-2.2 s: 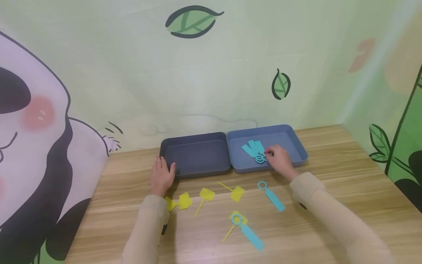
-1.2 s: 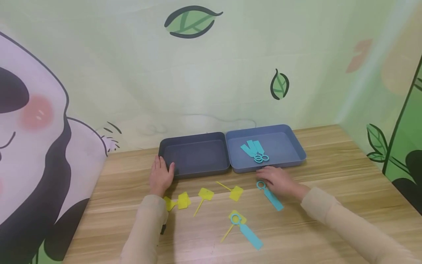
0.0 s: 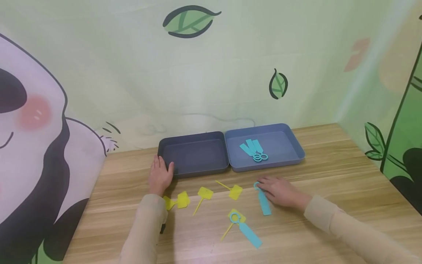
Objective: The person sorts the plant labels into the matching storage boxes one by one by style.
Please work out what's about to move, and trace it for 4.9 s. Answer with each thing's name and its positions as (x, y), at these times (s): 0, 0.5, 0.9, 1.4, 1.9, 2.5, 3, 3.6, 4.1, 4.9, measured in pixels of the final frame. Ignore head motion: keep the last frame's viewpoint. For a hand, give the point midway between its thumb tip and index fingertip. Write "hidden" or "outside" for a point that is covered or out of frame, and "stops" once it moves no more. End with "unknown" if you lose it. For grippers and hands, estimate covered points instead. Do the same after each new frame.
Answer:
teal ring-top plant label: (264, 200) (258, 200) (257, 200) (257, 200) (257, 203) (260, 205) (257, 193) (256, 191) (255, 170) (258, 149)
right hand: (253, 184) (254, 185) (254, 182) (252, 179) (255, 184) (258, 187) (262, 189) (264, 188) (260, 178) (260, 159)

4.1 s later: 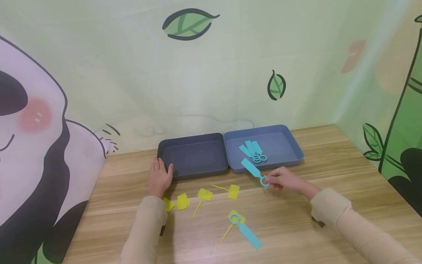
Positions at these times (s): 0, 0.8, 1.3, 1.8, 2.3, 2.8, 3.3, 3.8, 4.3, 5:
teal ring-top plant label: (254, 171) (257, 150) (259, 145) (260, 141) (263, 146) stops
right hand: (259, 179) (259, 160) (258, 154) (259, 149) (261, 148) (261, 153) (262, 152) (258, 151) (248, 159) (236, 180)

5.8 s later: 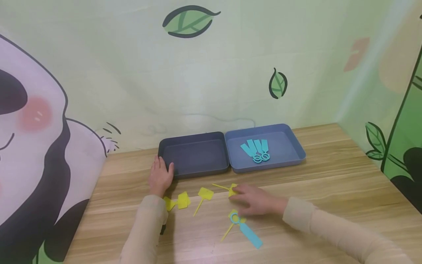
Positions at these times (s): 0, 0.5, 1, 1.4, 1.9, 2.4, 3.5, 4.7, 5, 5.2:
teal ring-top plant label: (248, 232) (248, 232) (247, 228) (246, 223) (247, 219) (247, 220) (248, 221) (259, 209) (253, 208) (248, 204)
yellow T-shaped plant label: (235, 221) (235, 221) (234, 218) (234, 214) (235, 212) (234, 212) (236, 211) (239, 206) stops
right hand: (230, 200) (229, 205) (229, 205) (230, 201) (231, 199) (226, 202) (231, 201) (237, 189) (240, 183) (242, 180)

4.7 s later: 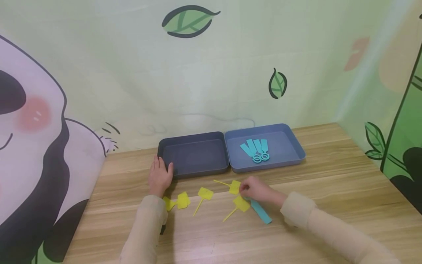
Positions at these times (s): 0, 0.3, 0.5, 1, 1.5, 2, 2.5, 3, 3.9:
teal ring-top plant label: (258, 209) (253, 207) (247, 204) (243, 179) (250, 158) (254, 151) (258, 142) (266, 139) (265, 144)
right hand: (236, 189) (240, 183) (242, 180) (251, 168) (257, 158) (260, 148) (262, 146) (265, 144) (264, 150)

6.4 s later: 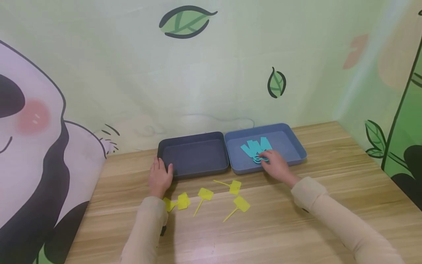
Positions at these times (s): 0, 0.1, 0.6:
right hand: (254, 156) (255, 155) (275, 145)

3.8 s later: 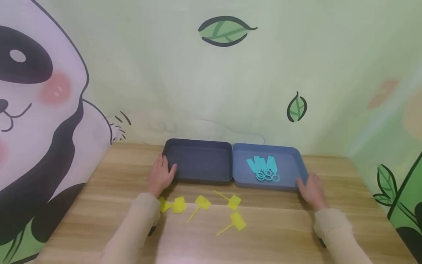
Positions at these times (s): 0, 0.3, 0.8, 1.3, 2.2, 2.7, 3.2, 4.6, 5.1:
yellow T-shaped plant label: (164, 205) (164, 205) (164, 205) (164, 205) (164, 204) (165, 209) (170, 203) (185, 155) (187, 162)
left hand: (172, 158) (169, 155) (169, 160) (163, 191) (168, 198) (163, 198) (166, 191) (177, 153) (180, 159)

